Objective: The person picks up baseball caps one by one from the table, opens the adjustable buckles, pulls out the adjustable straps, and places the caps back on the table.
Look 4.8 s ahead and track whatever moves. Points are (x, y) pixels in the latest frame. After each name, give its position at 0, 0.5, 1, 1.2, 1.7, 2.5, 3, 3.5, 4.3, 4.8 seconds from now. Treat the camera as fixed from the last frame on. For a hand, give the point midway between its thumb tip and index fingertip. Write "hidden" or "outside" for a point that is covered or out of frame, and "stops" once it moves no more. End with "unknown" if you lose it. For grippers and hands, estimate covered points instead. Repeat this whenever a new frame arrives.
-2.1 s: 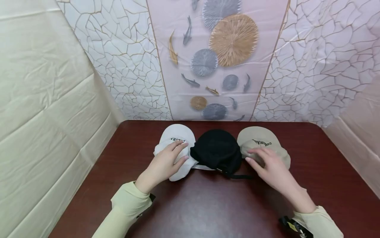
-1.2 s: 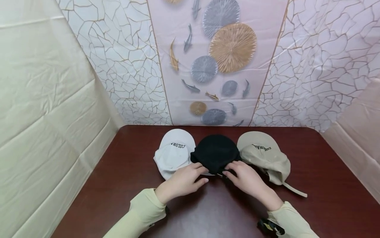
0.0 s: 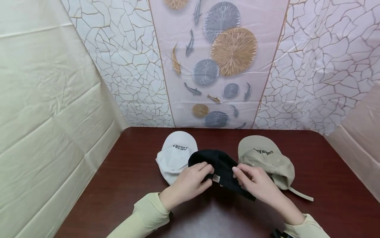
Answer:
black baseball cap: (217, 167) (218, 160) (215, 155) (215, 156) (212, 153) (211, 154) (213, 154) stops
left hand: (214, 174) (214, 166) (216, 167) (217, 169) (214, 172) (212, 174) (212, 173) (212, 172) (213, 171) (218, 176)
right hand: (238, 174) (239, 183) (230, 167) (228, 170) (224, 166) (221, 168) (223, 167) (222, 166) (225, 164) (221, 167)

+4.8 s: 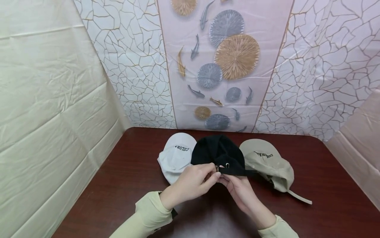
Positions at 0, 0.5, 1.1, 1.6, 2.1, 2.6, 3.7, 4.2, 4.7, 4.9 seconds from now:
black baseball cap: (218, 153) (219, 158) (220, 161) (219, 161) (220, 162) (220, 160) (222, 154) (222, 155) (222, 160) (220, 161)
left hand: (219, 175) (211, 177) (212, 181) (211, 182) (212, 182) (214, 181) (204, 176) (207, 172) (221, 177) (222, 180)
right hand: (222, 167) (222, 177) (223, 179) (222, 177) (221, 179) (221, 175) (235, 164) (234, 166) (228, 174) (225, 177)

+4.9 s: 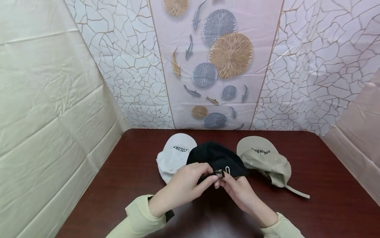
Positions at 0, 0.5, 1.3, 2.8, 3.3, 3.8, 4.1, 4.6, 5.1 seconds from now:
black baseball cap: (216, 159) (214, 159) (218, 157) (221, 194) (222, 194) (222, 196) (221, 195) (219, 185) (217, 171)
beige baseball cap: (264, 159) (264, 159) (264, 159) (264, 159) (264, 159) (264, 159) (264, 159) (262, 155) (261, 152)
left hand: (218, 177) (214, 178) (190, 169) outside (208, 236) (205, 222) (205, 221) (206, 208) (206, 194)
right hand: (222, 174) (221, 174) (240, 174) (249, 228) (256, 225) (241, 210) (239, 208) (236, 194) (234, 180)

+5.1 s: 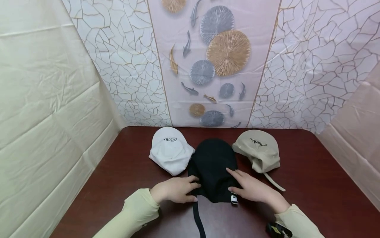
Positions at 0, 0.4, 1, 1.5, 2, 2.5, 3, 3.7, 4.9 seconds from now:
black baseball cap: (214, 169) (212, 164) (212, 158) (212, 155) (212, 152) stops
white baseball cap: (171, 151) (169, 149) (169, 146) (168, 144) stops
left hand: (203, 192) (202, 184) (203, 175) (204, 171) (205, 168) (205, 168) (205, 169) (196, 156) (172, 155)
right hand: (231, 178) (229, 171) (228, 164) (228, 162) (227, 159) unknown

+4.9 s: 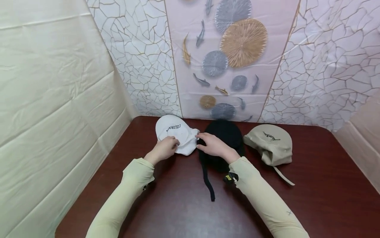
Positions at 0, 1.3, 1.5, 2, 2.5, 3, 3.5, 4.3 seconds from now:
white baseball cap: (176, 135) (171, 164) (170, 164) (169, 163) (168, 169) (172, 162) (178, 151) (183, 154)
left hand: (182, 146) (169, 181) (168, 182) (168, 181) (166, 187) (168, 158) (171, 138) (179, 141)
right hand: (200, 141) (207, 145) (206, 145) (193, 167) (191, 175) (196, 162) (206, 143) (195, 166)

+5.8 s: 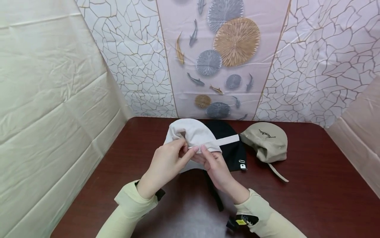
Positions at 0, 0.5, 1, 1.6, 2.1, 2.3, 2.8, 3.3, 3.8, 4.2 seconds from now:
left hand: (194, 152) (192, 156) (190, 156) (194, 158) (186, 157) (186, 158) (187, 159) (186, 158) (173, 157) (160, 157)
right hand: (198, 147) (198, 150) (199, 150) (200, 151) (200, 151) (202, 151) (202, 152) (200, 152) (208, 147) (206, 150)

